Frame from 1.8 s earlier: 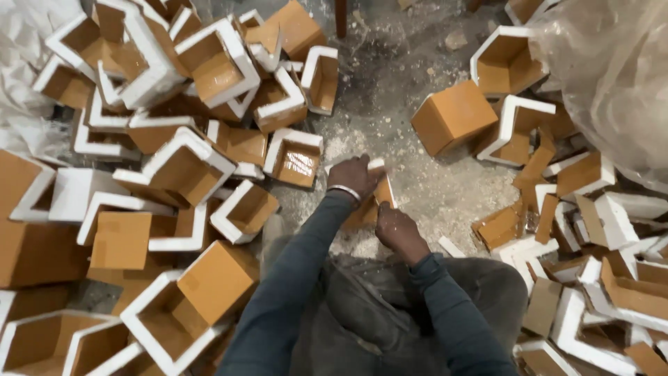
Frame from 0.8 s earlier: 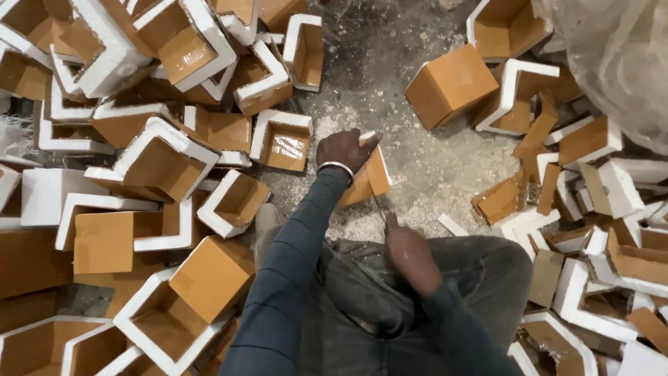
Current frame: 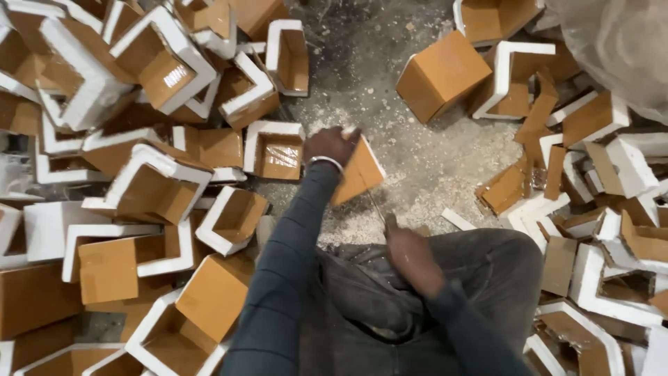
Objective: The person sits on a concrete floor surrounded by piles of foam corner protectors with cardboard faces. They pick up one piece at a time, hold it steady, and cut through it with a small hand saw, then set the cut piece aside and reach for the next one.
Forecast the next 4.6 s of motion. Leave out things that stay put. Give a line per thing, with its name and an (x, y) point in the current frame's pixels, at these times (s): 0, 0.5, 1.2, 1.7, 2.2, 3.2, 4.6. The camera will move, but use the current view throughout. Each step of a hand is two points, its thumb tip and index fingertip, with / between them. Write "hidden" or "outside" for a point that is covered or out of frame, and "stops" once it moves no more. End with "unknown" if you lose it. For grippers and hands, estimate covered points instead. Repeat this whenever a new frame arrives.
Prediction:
small hand saw with pale handle: (383, 217) (382, 214) (383, 215) (385, 212) (385, 221) (390, 237) (412, 230)
foam and cardboard corner protector: (356, 169) (352, 172) (354, 170) (357, 156) (349, 165) (341, 164) (336, 160)
left hand: (364, 125)/(342, 136) (362, 123)/(340, 138) (362, 121)/(340, 137) (353, 113)/(336, 126) (348, 112)/(328, 127) (343, 110)/(324, 130) (335, 111)/(320, 133)
right hand: (390, 237)/(393, 216) (389, 238)/(391, 216) (389, 233)/(389, 213) (392, 232)/(397, 215) (393, 238)/(396, 221) (403, 259)/(402, 242) (422, 265)/(426, 260)

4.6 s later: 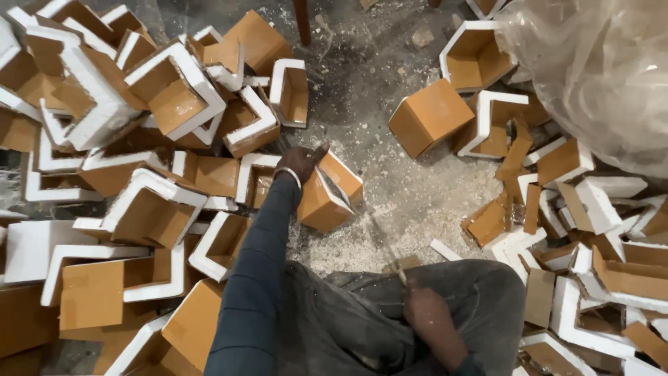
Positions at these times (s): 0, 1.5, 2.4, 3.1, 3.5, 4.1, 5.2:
small hand saw with pale handle: (396, 263) (555, 283) (405, 266) (452, 147) (408, 218) (404, 245) (399, 247)
foam and cardboard corner protector: (326, 194) (329, 240) (211, 153) (105, 129) stops
foam and cardboard corner protector: (430, 117) (430, 117) (430, 117) (430, 117) (351, 154) (318, 182) (348, 239)
left hand: (328, 149)/(313, 168) (332, 250)/(317, 213) (221, 186)/(193, 173) (318, 225)/(308, 203) (314, 220)/(305, 203) (305, 206)/(312, 175) (341, 251)/(326, 213)
right hand: (405, 298)/(409, 293) (532, 315)/(557, 300) (399, 270)/(401, 253) (448, 153)/(447, 148) (417, 236)/(417, 218) (403, 263)/(402, 250) (398, 263)/(394, 250)

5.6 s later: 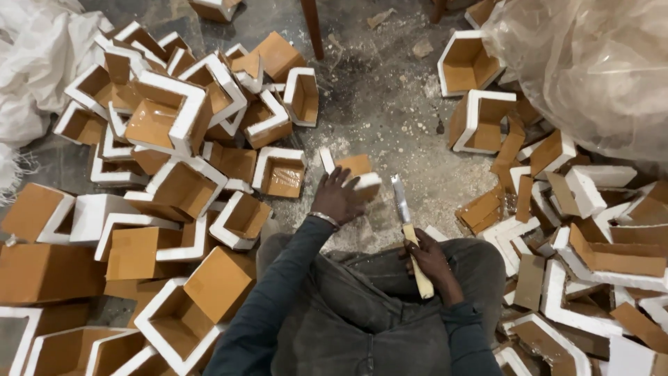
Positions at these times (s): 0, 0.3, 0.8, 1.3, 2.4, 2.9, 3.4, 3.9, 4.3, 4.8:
small hand saw with pale handle: (408, 227) (407, 226) (397, 221) (373, 207) (371, 202) (375, 217) (375, 220) (375, 223) (368, 210) (365, 204)
left hand: (365, 206)/(353, 168) (348, 190)/(350, 175) (351, 190)/(351, 172) (351, 194)/(350, 182) (349, 187)/(351, 182) (349, 186)/(351, 183) (352, 188)/(351, 182) (349, 185)/(352, 181) stops
right hand: (406, 241)/(404, 231) (406, 241)/(404, 233) (397, 238)/(395, 230) (374, 222)/(379, 216) (374, 218)/(380, 209) (379, 231)/(385, 225) (378, 231)/(384, 228) (382, 239)/(386, 227) (372, 224)/(376, 211) (367, 218)/(373, 209)

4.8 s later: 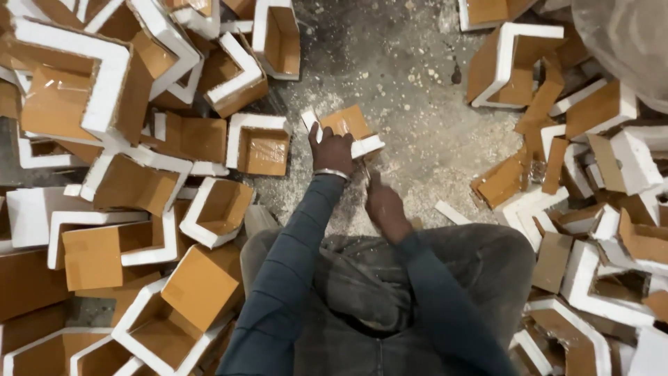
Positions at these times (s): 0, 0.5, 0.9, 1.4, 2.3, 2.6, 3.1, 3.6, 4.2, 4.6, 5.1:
small hand saw with pale handle: (367, 173) (365, 165) (375, 182) (372, 179) (375, 180) (380, 193) (373, 193) (373, 200) (371, 184) (375, 195) (374, 205)
foam and cardboard corner protector: (344, 133) (343, 132) (357, 170) (350, 164) (349, 167) (352, 164) (351, 163) (354, 161) (355, 159) (357, 160) (354, 164)
left hand: (345, 148)/(350, 145) (346, 147)/(348, 144) (361, 176)/(345, 143) (374, 162)/(357, 137) (384, 140)/(353, 140) (382, 135)/(354, 134) (378, 133)/(346, 138) (377, 130)/(349, 134) (375, 126)/(348, 130) stops
right hand: (371, 190)/(377, 177) (366, 180)/(373, 167) (381, 195)/(383, 189) (376, 193)/(380, 185) (381, 198)/(383, 189) (388, 216)/(391, 199) (381, 216)/(384, 199) (379, 218)/(384, 195) (373, 209)/(376, 198) (379, 213)/(383, 198) (379, 222)/(382, 210)

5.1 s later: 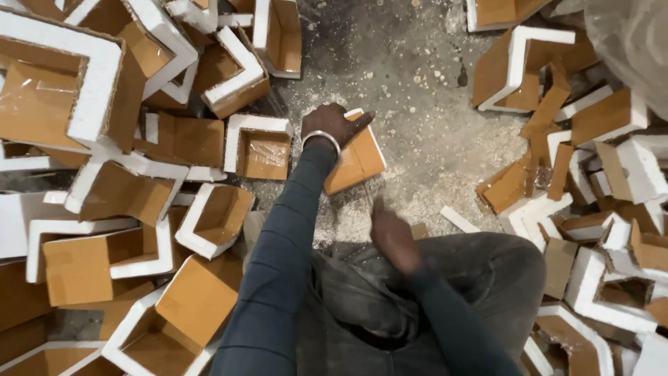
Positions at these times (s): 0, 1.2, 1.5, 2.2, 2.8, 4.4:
small hand saw with pale handle: (371, 198) (364, 196) (371, 211) (374, 204) (421, 233) outside
foam and cardboard corner protector: (352, 156) (342, 157) (337, 157) (328, 152) (321, 156) (316, 192)
narrow foam and cardboard strip: hidden hidden hidden hidden (342, 146) outside
left hand: (373, 114)/(344, 125) (360, 105)/(330, 117) (354, 102)/(327, 121) (333, 93)/(312, 111) (326, 107)/(306, 121) (305, 144)/(312, 142)
right hand: (376, 215)/(379, 203) (369, 211)/(372, 199) (379, 228)/(381, 216) (384, 226)/(383, 203) (421, 258)/(426, 243) (651, 296)/outside

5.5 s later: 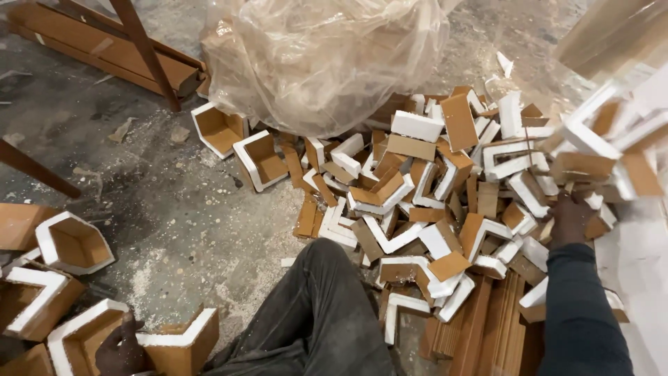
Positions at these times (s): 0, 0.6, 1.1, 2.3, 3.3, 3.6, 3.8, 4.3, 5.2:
small hand saw with pale handle: (558, 188) (485, 177) (281, 242) (266, 258) (280, 180) (283, 172) (272, 196) (266, 224) (273, 243)
foam and cardboard corner protector: (179, 343) (196, 339) (225, 298) outside outside stops
foam and cardboard corner protector: (261, 160) (261, 160) (261, 160) (261, 160) (261, 160) (261, 160) (241, 172) (210, 239) (208, 275)
left hand: (131, 316)/(138, 322) (145, 312)/(156, 316) (157, 313)/(177, 304) outside outside outside outside outside (153, 370)/(134, 374)
right hand: (559, 192)/(560, 184) (475, 202)/(480, 196) (281, 262)/(287, 240) (272, 276)/(271, 256) (284, 193)/(284, 180) (286, 178)/(285, 175) (281, 201)/(274, 193) (284, 227)/(276, 219) (279, 241)/(267, 237)

